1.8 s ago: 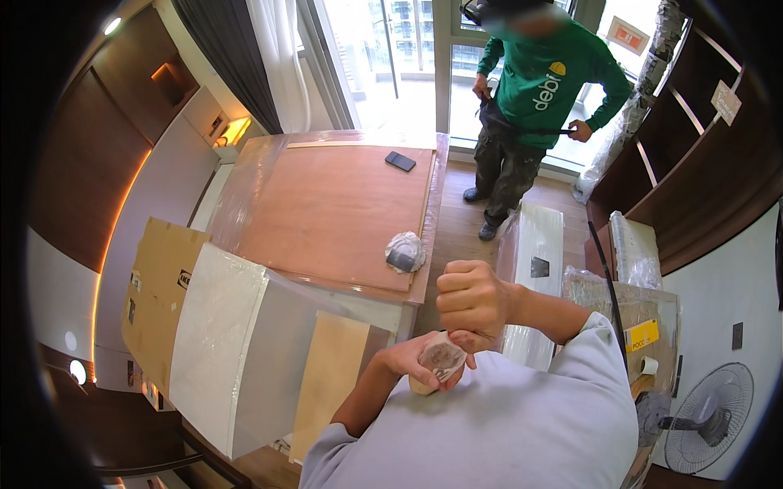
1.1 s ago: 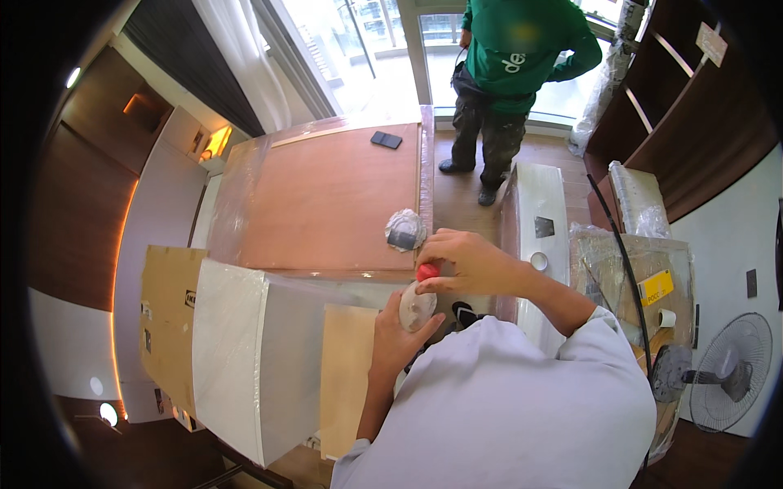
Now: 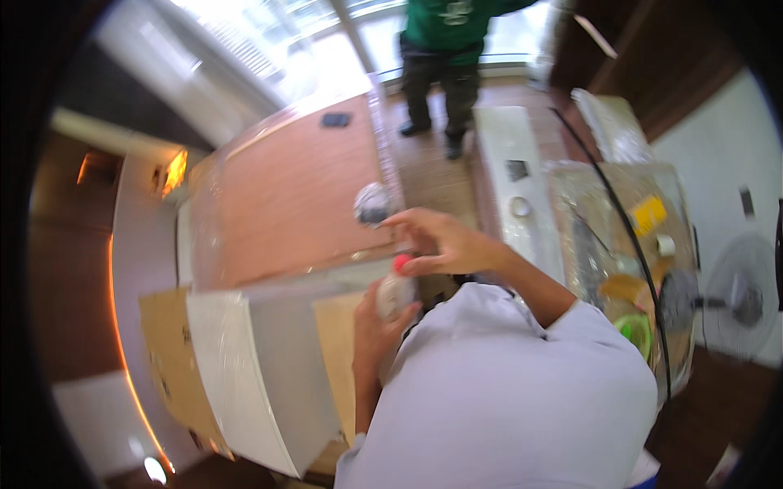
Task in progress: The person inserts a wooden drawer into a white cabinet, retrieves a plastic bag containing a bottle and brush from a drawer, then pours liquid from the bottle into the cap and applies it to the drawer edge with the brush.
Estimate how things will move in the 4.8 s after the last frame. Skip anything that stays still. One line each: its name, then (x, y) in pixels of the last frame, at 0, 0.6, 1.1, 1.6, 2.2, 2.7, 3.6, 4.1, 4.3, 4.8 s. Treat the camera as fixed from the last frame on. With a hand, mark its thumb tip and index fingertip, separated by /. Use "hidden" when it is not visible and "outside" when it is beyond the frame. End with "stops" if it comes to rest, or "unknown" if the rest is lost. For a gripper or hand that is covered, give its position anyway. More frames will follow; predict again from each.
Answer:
clear plastic bottle: (393, 295) (420, 298) (392, 330) (370, 309) (378, 272) (385, 284) (450, 394) (465, 407) (462, 394) (420, 391)
red bottle cap: (403, 263) (424, 273) (419, 289) (392, 273) (380, 235) (367, 255) (419, 386) (438, 402) (432, 386) (404, 343)
thin wooden paintbrush: (592, 235) (592, 235) (592, 235) (592, 235) (592, 235) (584, 226) (428, 352) (412, 415) (410, 391) (377, 344)
left hand: (417, 305)/(393, 281) (437, 314)/(409, 290) (411, 348)/(408, 317) (382, 337)/(384, 277) (406, 289)/(385, 230) (418, 278)/(376, 248) (463, 396)/(427, 382) (473, 412)/(446, 399) (469, 399)/(445, 385) (442, 381)/(406, 371)
right hand: (406, 268)/(393, 234) (427, 288)/(417, 275) (429, 301)/(411, 302) (392, 291)/(384, 268) (507, 193)/(515, 172) (590, 245)/(594, 236) (446, 317)/(442, 316) (441, 391)/(443, 380) (434, 380)/(430, 374) (407, 341)/(398, 340)

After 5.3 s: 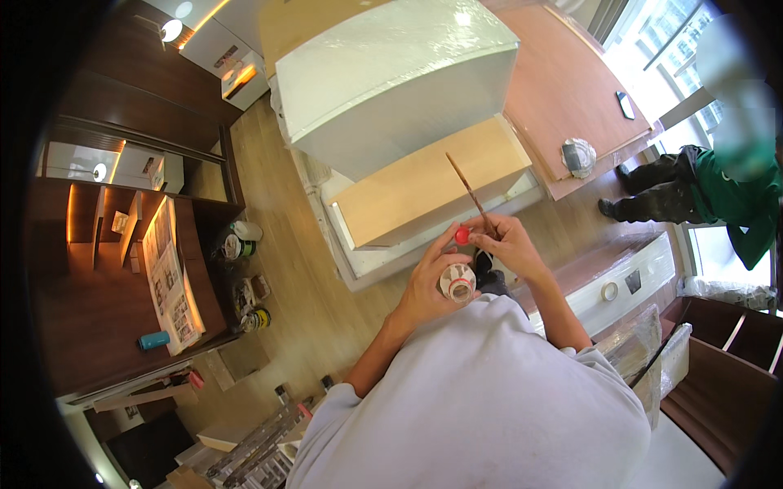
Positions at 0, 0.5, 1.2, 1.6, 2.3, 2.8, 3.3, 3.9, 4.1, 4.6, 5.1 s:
clear plastic bottle: (458, 282) (398, 311) (408, 299) (414, 280) (507, 225) (480, 228) (481, 217) (501, 214) (478, 233) (457, 231) (456, 217)
red bottle cap: (462, 235) (401, 279) (406, 268) (402, 247) (436, 352) (416, 307) (362, 274) (347, 284) (336, 275) (321, 275) (316, 279)
thin wooden paintbrush: (481, 210) (416, 258) (421, 246) (398, 260) (502, 203) (462, 218) (467, 199) (510, 191) (470, 218) (444, 220) (424, 226)
left hand: (476, 294)/(470, 259) (419, 324)/(410, 293) (431, 312)/(411, 265) (437, 293)/(414, 249) (433, 371)/(413, 359) (421, 319)/(401, 307) (369, 283)/(351, 250) (348, 294)/(333, 251) (321, 280)/(318, 238) (316, 278)/(309, 270) (305, 283)/(309, 268)
right hand: (471, 236)/(462, 228) (409, 278)/(408, 270) (418, 267)/(415, 258) (404, 310)/(409, 259) (492, 241)/(503, 200) (471, 243)/(481, 196) (467, 241)/(479, 179) (493, 234)/(506, 173) (470, 251)/(481, 194) (446, 251)/(460, 191) (439, 241)/(463, 179)

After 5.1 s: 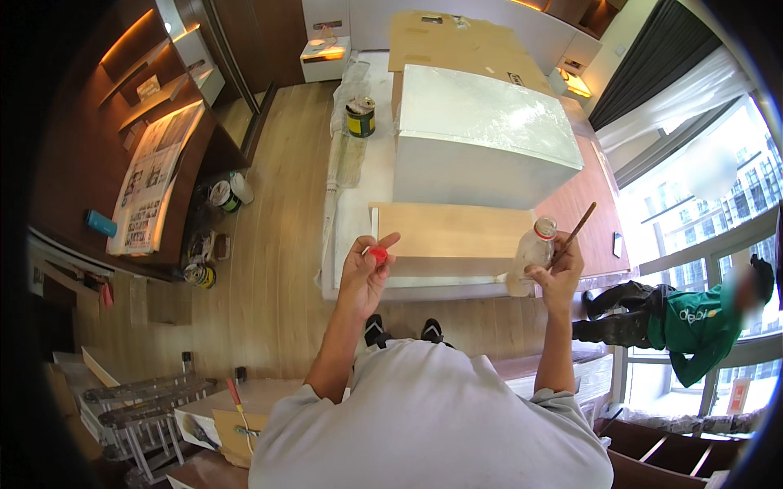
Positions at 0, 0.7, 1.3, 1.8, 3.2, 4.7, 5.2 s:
clear plastic bottle: (532, 258) (516, 247) (525, 242) (528, 243) (528, 243) (530, 237) (525, 236)
red bottle cap: (377, 256) (459, 247) (469, 245) (470, 244) (471, 253) (473, 246) (470, 244)
thin wooden paintbrush: (568, 241) (504, 249) (517, 244) (516, 250) (528, 250) (530, 246) (519, 244)
left hand: (368, 253)/(371, 243) (444, 258)/(455, 227) (455, 251)/(468, 223) (455, 251)/(469, 223) (455, 258)/(472, 233) (457, 253)/(475, 228) (452, 246)/(469, 225)
right hand: (515, 269)/(544, 236) (514, 281)/(514, 221) (530, 278)/(522, 213) (531, 280)/(524, 212) (536, 280)/(523, 218) (536, 278)/(523, 210) (525, 274)/(521, 210)

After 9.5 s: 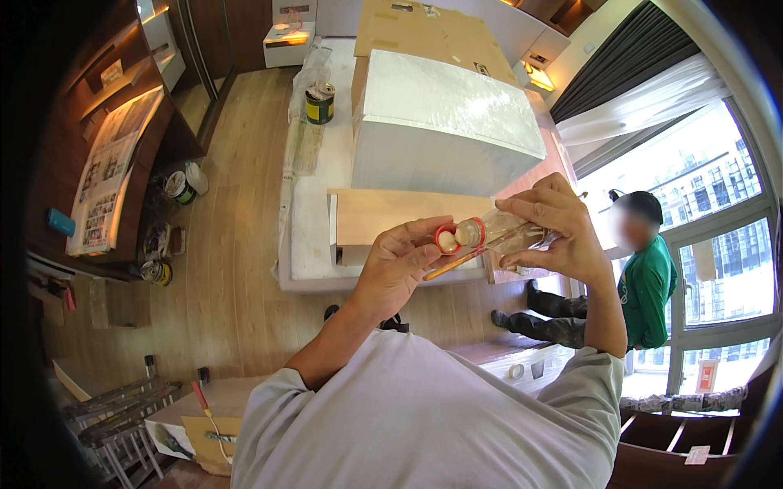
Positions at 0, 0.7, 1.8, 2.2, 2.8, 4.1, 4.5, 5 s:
clear plastic bottle: (505, 231) (514, 227) (510, 241) (554, 345) (536, 430) (534, 424) (546, 356) (523, 294)
red bottle cap: (448, 240) (452, 240) (428, 229) (415, 226) (451, 239) (449, 251) (416, 247) (403, 231)
thin wooden paintbrush: (502, 238) (508, 232) (494, 258) (572, 348) (545, 434) (544, 431) (560, 362) (533, 301)
left hand: (431, 245)/(447, 218) (438, 252)/(449, 221) (421, 235)/(427, 210) (407, 226)/(425, 211) (446, 235)/(462, 228) (440, 246)/(459, 233) (405, 245)/(424, 229) (389, 228)/(409, 213)
right hand: (506, 268)/(501, 203) (515, 263)/(510, 196) (495, 267)/(511, 220) (544, 342)/(560, 346) (535, 425)/(542, 435) (537, 421)/(540, 430) (545, 357)/(557, 360) (519, 295)/(533, 292)

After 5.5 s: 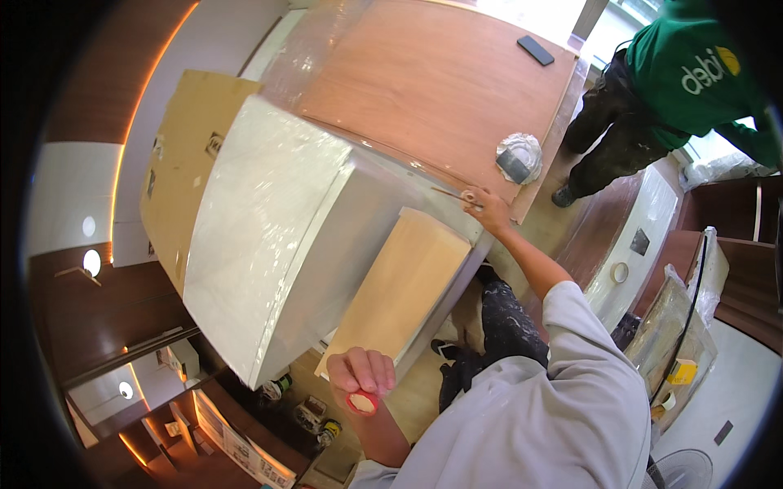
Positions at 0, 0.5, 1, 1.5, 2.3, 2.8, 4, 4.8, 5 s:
clear plastic bottle: (472, 199) (439, 197) stops
red bottle cap: (362, 401) (394, 281) (390, 261) (413, 249) (404, 274) (408, 280) (410, 262) stops
thin wooden paintbrush: (460, 197) (424, 196) (428, 198) (520, 226) (562, 311) (561, 309) (563, 295) (556, 290) (555, 292)
left hand: (346, 395)/(347, 392) (377, 277)/(380, 268) (375, 258)/(376, 248) (407, 259)/(404, 236) (398, 284)/(395, 261) (408, 292)/(396, 271) (417, 269)/(388, 254) (418, 265)/(389, 246) (417, 268)/(386, 247)
right hand: (466, 210)/(469, 188) (435, 205)/(437, 186) (435, 209)/(440, 182) (519, 222)/(517, 219) (558, 304)/(560, 298) (557, 304)/(559, 299) (558, 299)/(559, 292) (551, 304)/(551, 292) (550, 306)/(550, 293)

